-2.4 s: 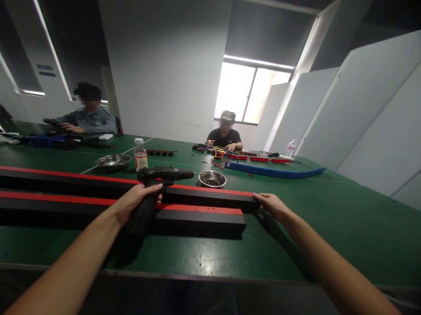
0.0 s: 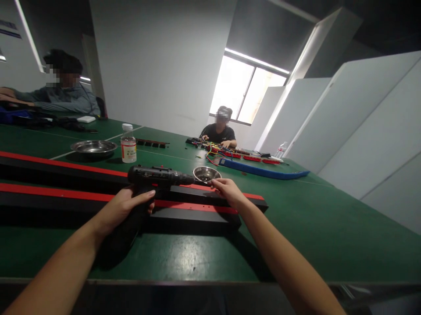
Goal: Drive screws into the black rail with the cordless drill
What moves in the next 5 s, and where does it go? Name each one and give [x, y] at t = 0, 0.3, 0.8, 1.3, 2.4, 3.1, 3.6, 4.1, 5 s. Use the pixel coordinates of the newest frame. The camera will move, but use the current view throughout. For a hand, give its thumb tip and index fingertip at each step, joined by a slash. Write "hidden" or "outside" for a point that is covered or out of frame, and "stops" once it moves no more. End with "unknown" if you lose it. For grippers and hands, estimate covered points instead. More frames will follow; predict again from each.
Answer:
black cordless drill: [145, 192] [145, 193] [146, 194] [146, 194] [146, 194] [147, 194] [144, 192] [144, 169] [190, 141]
small dark screw: [209, 182] [210, 184] [210, 185] [211, 186] [211, 186] [212, 186] [211, 186] [195, 188] [193, 186]
left hand: [155, 193]/[154, 202] [157, 194]/[155, 202] [157, 195]/[153, 202] [158, 195]/[155, 197] [155, 195]/[153, 196] [157, 197]/[154, 195] [154, 194]/[151, 196] [156, 176]/[147, 179] [186, 152]/[183, 139]
right hand: [210, 180]/[209, 186] [212, 180]/[211, 189] [212, 183]/[211, 193] [213, 182]/[212, 193] [213, 185]/[213, 194] [213, 184]/[214, 195] [212, 184]/[212, 194] stops

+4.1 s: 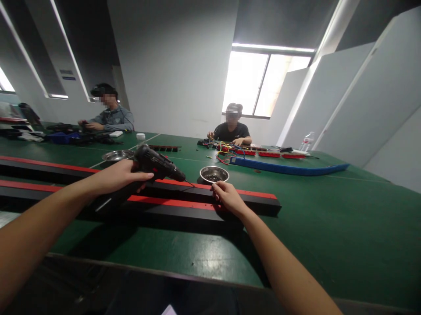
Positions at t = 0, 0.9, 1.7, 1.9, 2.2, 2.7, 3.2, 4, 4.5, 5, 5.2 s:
black cordless drill: [145, 171] [189, 142] [174, 155] [158, 165] [148, 179] [148, 179] [149, 182] stops
long black rail with red top: [145, 186] [145, 186] [145, 186] [122, 179] [121, 180] [128, 178] [128, 180] [166, 187] [177, 189] stops
left hand: [155, 177]/[149, 179] [185, 153]/[183, 141] [173, 168]/[167, 166] [169, 179]/[160, 182] [163, 177]/[159, 185] [156, 183]/[157, 185] [158, 185]/[158, 187] [159, 186]/[159, 188] [158, 187]/[159, 189] stops
right hand: [212, 184]/[212, 193] [211, 185]/[213, 193] [217, 184]/[217, 190] [217, 182]/[217, 188] [215, 181]/[215, 186] [203, 181]/[205, 185] [204, 181]/[206, 185] [253, 185]/[254, 192] [217, 172]/[220, 174] [209, 181]/[208, 181] [207, 178]/[210, 181]

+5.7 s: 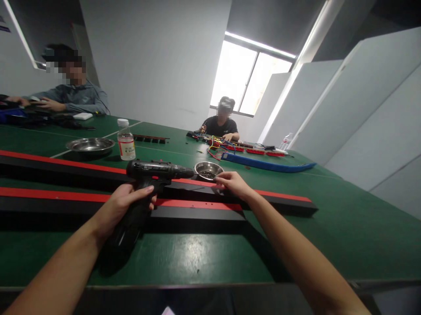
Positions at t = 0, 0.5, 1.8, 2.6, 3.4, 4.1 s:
black cordless drill: [144, 185] [167, 181] [163, 186] [163, 183] [178, 147] [202, 138]
small dark screw: [214, 179] [228, 177] [225, 179] [224, 178] [206, 185] [205, 186]
left hand: [156, 188]/[157, 194] [177, 185]/[175, 192] [172, 189]/[172, 194] [175, 187]/[171, 190] [182, 152]/[176, 151] [200, 150]/[192, 137]
right hand: [214, 180]/[214, 182] [229, 175]/[229, 183] [227, 177]/[227, 187] [225, 176]/[226, 186] [222, 178]/[224, 186] [222, 179]/[223, 186]

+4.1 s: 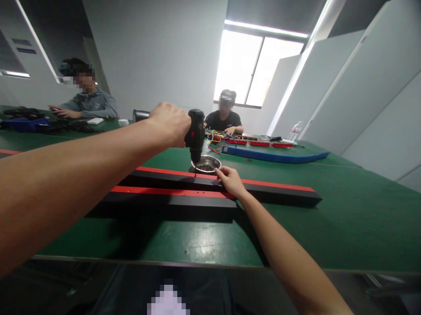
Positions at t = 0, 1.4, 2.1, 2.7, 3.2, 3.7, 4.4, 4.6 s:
black cordless drill: [189, 129] [145, 157] [145, 167] [143, 167] [146, 169] [146, 170] [149, 177] [149, 176]
long black rail with red top: [164, 179] [163, 177] [173, 179] [180, 181] stops
small dark screw: hidden hidden hidden hidden hidden [200, 164] [214, 167] [213, 168]
left hand: [189, 141]/[181, 130] [159, 160]/[156, 167] [158, 169]/[158, 172] [157, 170]/[156, 177] [160, 171]/[158, 180] [159, 172]/[158, 181] [161, 179]/[159, 183] [161, 178]/[160, 185]
right hand: [214, 169]/[217, 177] [217, 169]/[215, 171] [244, 172]/[247, 178] [204, 165]/[205, 165] [198, 166]/[200, 168] [199, 165]/[202, 167] [214, 165]/[215, 175] [214, 165]/[215, 175]

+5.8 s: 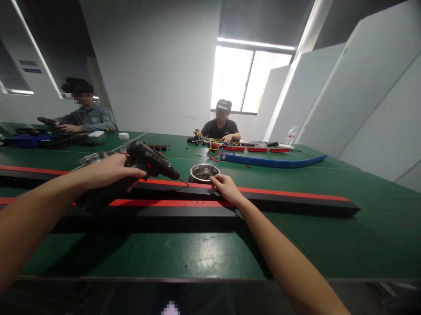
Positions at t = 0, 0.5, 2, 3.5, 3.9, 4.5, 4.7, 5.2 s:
black cordless drill: [137, 167] [171, 145] [148, 166] [145, 183] [146, 183] [146, 184] [145, 184] [146, 188]
long black rail with red top: [180, 191] [180, 191] [180, 188] [196, 191] stops
small dark screw: hidden hidden hidden hidden hidden hidden [209, 170] [214, 179]
left hand: [149, 175]/[140, 180] [170, 163]/[168, 146] [156, 180]/[149, 179] [152, 180]/[156, 188] [152, 180]/[156, 188] [152, 180]/[156, 187] [152, 181]/[155, 190] [157, 190]/[155, 198]
right hand: [209, 178]/[211, 184] [209, 178]/[211, 185] [220, 178]/[220, 183] [205, 173]/[207, 174] [200, 179]/[197, 174] [205, 172]/[207, 175] [208, 170]/[209, 176] [214, 176]/[214, 185]

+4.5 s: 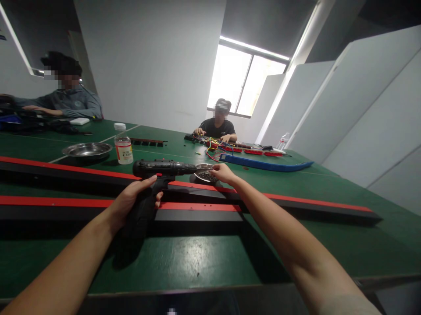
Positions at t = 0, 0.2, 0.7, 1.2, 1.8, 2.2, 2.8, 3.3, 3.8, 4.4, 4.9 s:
black cordless drill: [151, 183] [151, 183] [152, 188] [152, 188] [152, 188] [154, 190] [154, 189] [154, 190] [154, 187] [142, 158] [190, 141]
small dark screw: hidden [215, 170] [222, 180] [221, 180] [220, 182] [221, 182] [220, 183] [219, 182] [219, 182] [195, 186] [199, 188]
left hand: [158, 179]/[162, 187] [159, 180]/[161, 190] [165, 191]/[162, 199] [164, 193]/[162, 199] [164, 194]/[162, 198] [166, 194]/[162, 200] [165, 194]/[162, 199] [166, 194]/[163, 199] [168, 192]/[163, 197] [158, 168]/[147, 172] [192, 153]/[187, 143]
right hand: [209, 172]/[210, 175] [214, 170]/[215, 177] [223, 177]/[221, 186] [222, 180]/[222, 183] [222, 180]/[222, 188] [223, 179]/[223, 189] [222, 180]/[222, 190] [220, 180]/[221, 189] [221, 181]/[221, 188] [223, 180]/[222, 182] [223, 179]/[222, 182]

